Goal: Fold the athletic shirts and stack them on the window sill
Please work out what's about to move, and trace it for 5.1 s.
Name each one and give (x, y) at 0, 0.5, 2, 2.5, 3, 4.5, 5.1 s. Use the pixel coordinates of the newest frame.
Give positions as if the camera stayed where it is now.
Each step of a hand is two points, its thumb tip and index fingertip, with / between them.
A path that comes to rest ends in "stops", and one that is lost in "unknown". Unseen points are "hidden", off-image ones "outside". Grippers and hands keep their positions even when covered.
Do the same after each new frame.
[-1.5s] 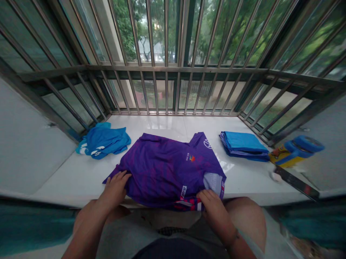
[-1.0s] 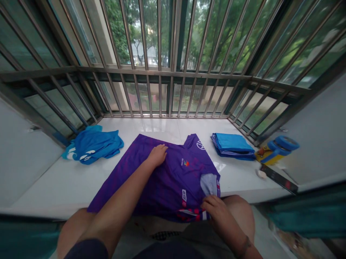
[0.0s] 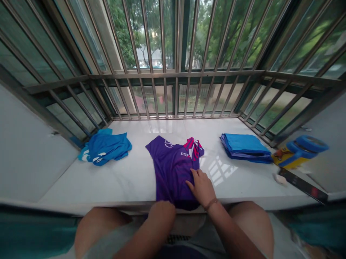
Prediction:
purple athletic shirt with a pink-striped sleeve: (176, 171) (176, 183) (167, 195) (176, 205) (164, 184) (174, 177) (175, 176)
left hand: (170, 216)/(169, 218) (166, 171)/(165, 164) (146, 180)/(144, 181) (124, 201)/(127, 196) (105, 159)/(104, 158) (185, 161)/(185, 156) (189, 157)/(188, 149)
right hand: (189, 179)/(191, 172) (199, 180)/(199, 176) (205, 183)/(204, 185) (232, 199)/(232, 199) (237, 151)/(240, 150) (216, 156)/(222, 152) (230, 157)/(229, 158)

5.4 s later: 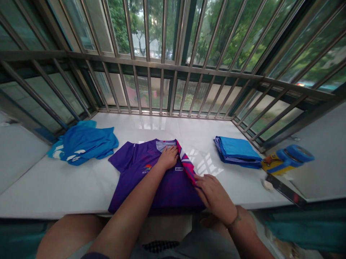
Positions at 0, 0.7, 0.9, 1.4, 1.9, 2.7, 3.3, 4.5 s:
purple athletic shirt with a pink-striped sleeve: (161, 178) (157, 179) (158, 178) (160, 179) (160, 179) (157, 177) (157, 178) (170, 180)
left hand: (178, 155)/(180, 149) (171, 149)/(175, 146) (173, 149)/(174, 144) (177, 152)/(176, 146) (179, 145)/(180, 142) (188, 155)/(189, 150) (189, 160)/(189, 151) (119, 158)/(118, 156)
right hand: (198, 189)/(194, 186) (201, 188)/(195, 184) (203, 180)/(200, 178) (203, 174)/(203, 171) (201, 189)/(201, 182) (193, 184)/(196, 171) (190, 180)/(196, 169) (151, 183)/(154, 167)

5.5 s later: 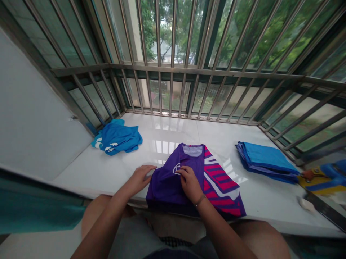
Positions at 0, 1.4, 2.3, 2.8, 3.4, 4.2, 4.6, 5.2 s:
left hand: (151, 176)/(156, 168) (150, 171)/(157, 171) (156, 172)/(156, 170) (156, 173)/(155, 172) (158, 173)/(157, 169) (174, 173)/(177, 165) (172, 169)/(173, 163) (164, 166)/(164, 166)
right hand: (182, 175)/(175, 172) (162, 193)/(163, 184) (180, 172)/(182, 171) (184, 175)/(184, 177) (179, 150)/(181, 150) (186, 152)/(186, 148) (185, 153)/(182, 145) (182, 151)/(180, 147)

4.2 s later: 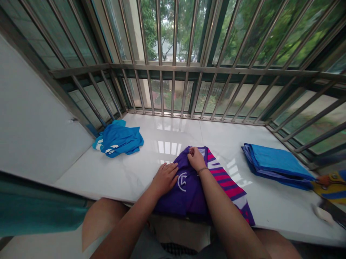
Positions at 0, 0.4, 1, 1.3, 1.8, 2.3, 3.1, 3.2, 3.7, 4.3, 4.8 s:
purple athletic shirt with a pink-striped sleeve: (195, 187) (194, 186) (194, 185) (194, 184) (193, 185) (191, 184) (185, 181) (184, 180) (183, 179) (182, 182) (181, 187)
left hand: (177, 176)/(180, 168) (174, 173)/(176, 166) (166, 169)/(166, 168) (168, 173)/(175, 170) (182, 169)/(183, 161) (184, 156)/(181, 146) (175, 142)/(176, 140) (174, 140)/(174, 140) (174, 137)/(172, 137) (161, 176)/(162, 177) (176, 165)/(176, 157)
right hand: (190, 154)/(189, 150) (188, 155)/(185, 147) (185, 153)/(183, 149) (182, 149)/(180, 147) (201, 149)/(200, 146) (203, 166)/(204, 156) (196, 154)/(195, 150) (200, 149)/(198, 150) (197, 140)/(196, 140) (208, 183)/(203, 181) (188, 170)/(187, 160)

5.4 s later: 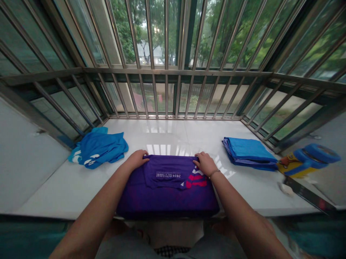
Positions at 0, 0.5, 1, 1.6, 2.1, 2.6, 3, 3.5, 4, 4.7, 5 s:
left hand: (149, 160)/(148, 157) (147, 140)/(146, 141) (140, 193)/(144, 189) (130, 174)/(127, 177) (176, 197)/(178, 195) (202, 188)/(201, 188) (201, 192)/(201, 192) (207, 195)/(207, 186) (204, 193)/(204, 193) (136, 171)/(130, 170) (133, 172)/(131, 179)
right hand: (195, 160)/(195, 156) (200, 142)/(198, 142) (209, 194)/(202, 189) (216, 184)/(214, 183) (215, 183)/(211, 178) (211, 173)/(208, 169) (210, 179)/(214, 181) (209, 174)/(211, 169) (209, 172)/(210, 169) (212, 174)/(211, 171) (212, 174)/(211, 171)

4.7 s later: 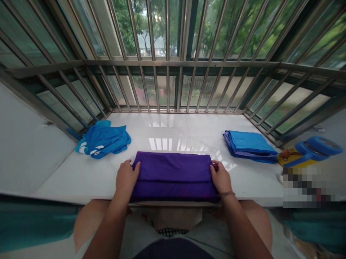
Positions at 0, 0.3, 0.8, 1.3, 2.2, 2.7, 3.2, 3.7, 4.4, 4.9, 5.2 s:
purple athletic shirt with a pink-striped sleeve: (173, 177) (172, 177) (173, 178) (173, 176) (176, 161) (177, 165) (192, 167) (179, 166) (177, 169) stops
left hand: (139, 162)/(133, 161) (136, 162)/(134, 168) (132, 166)/(131, 165) (154, 161)/(152, 152) (143, 148)/(142, 149) (141, 173)/(142, 170) (134, 160)/(135, 162) (160, 152)/(166, 157) (161, 157)/(160, 162) (167, 160)/(172, 154) (171, 165)/(168, 155)
right hand: (211, 165)/(211, 163) (212, 165)/(211, 163) (219, 170)/(219, 167) (194, 163)/(198, 154) (215, 150)/(212, 149) (219, 173)/(218, 172) (229, 165)/(230, 168) (181, 159)/(180, 154) (159, 181)/(155, 181) (173, 166)/(169, 158) (180, 165)/(186, 155)

